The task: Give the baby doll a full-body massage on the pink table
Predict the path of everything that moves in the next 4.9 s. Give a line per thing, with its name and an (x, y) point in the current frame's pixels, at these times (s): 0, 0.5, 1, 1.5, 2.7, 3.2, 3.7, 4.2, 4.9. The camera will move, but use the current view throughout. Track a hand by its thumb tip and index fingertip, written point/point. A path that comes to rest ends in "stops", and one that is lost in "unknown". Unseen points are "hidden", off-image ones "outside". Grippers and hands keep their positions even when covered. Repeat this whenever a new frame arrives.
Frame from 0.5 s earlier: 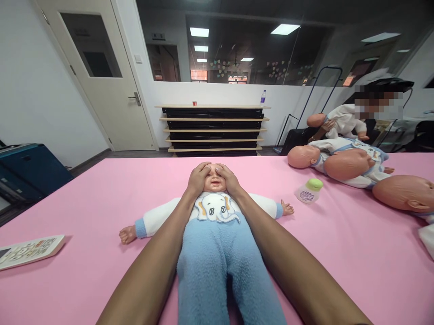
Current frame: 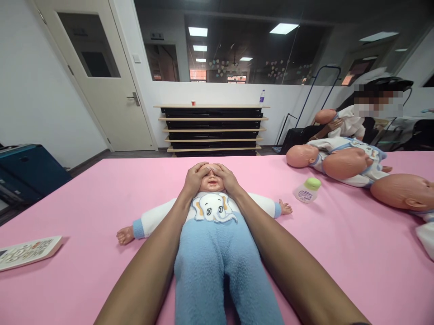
left hand: (209, 168)/(210, 164) (203, 167)/(209, 165) (208, 168)/(209, 164) (204, 167)/(208, 164) (207, 171)/(207, 164) (207, 168)/(208, 163) (204, 167)/(207, 164) (207, 168)/(208, 163) (197, 169)/(202, 168)

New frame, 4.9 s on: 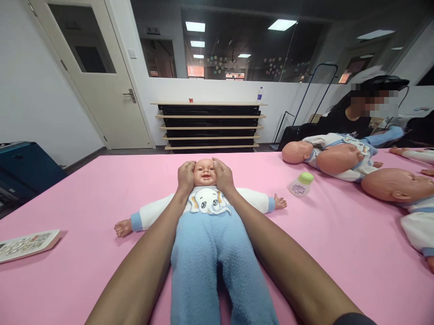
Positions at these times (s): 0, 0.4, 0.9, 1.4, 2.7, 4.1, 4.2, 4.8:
left hand: (194, 165)/(199, 165) (198, 166)/(199, 163) (207, 184)/(197, 162) (200, 178)/(196, 162) (199, 172)/(197, 162) (206, 186)/(196, 162) (204, 183)/(195, 162) (201, 177)/(197, 162)
right hand: (215, 162)/(213, 158) (204, 185)/(214, 158) (206, 186)/(217, 159) (211, 177)/(214, 160) (216, 170)/(215, 160) (208, 183)/(215, 160) (209, 182)/(215, 161) (213, 172)/(215, 160)

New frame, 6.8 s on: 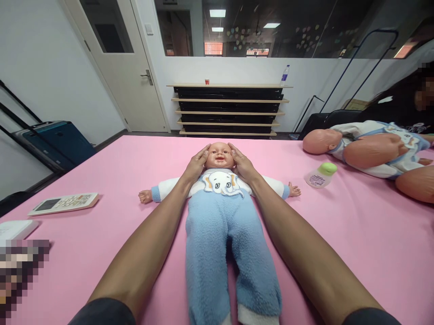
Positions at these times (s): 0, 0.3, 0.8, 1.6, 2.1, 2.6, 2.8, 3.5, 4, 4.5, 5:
left hand: (209, 151)/(212, 144) (207, 155)/(208, 155) (205, 162)/(205, 162) (206, 160)/(205, 163) (206, 159)/(205, 163) (205, 161)/(205, 161) (205, 160)/(205, 162) (203, 166)/(205, 163) (205, 163)/(204, 162) (204, 163)/(205, 162) (200, 159)/(203, 161)
right hand: (231, 150)/(229, 143) (235, 153)/(231, 154) (236, 158)/(232, 158) (235, 158)/(233, 158) (237, 155)/(236, 162) (238, 155)/(236, 163) (237, 155)/(236, 163) (231, 154)/(230, 159) (234, 163)/(235, 164) (232, 155)/(232, 161) (243, 161)/(239, 160)

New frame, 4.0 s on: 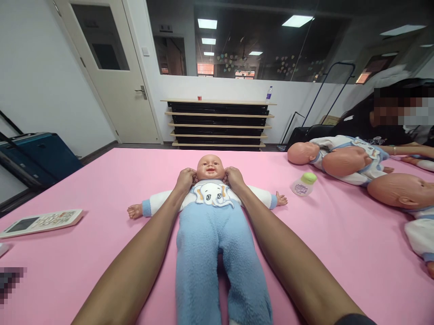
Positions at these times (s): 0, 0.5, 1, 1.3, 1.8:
baby doll in blue and white elephant romper: (214, 218) (214, 218) (213, 216) (214, 220) (213, 237)
left hand: (197, 174)/(196, 174) (196, 175)/(197, 174) (192, 172)/(194, 173) (191, 206)/(188, 190) outside/(203, 252)
right hand: (225, 174)/(226, 175) (222, 167)/(223, 172) (233, 172)/(230, 171) (242, 201)/(237, 192) (233, 319)/(237, 248)

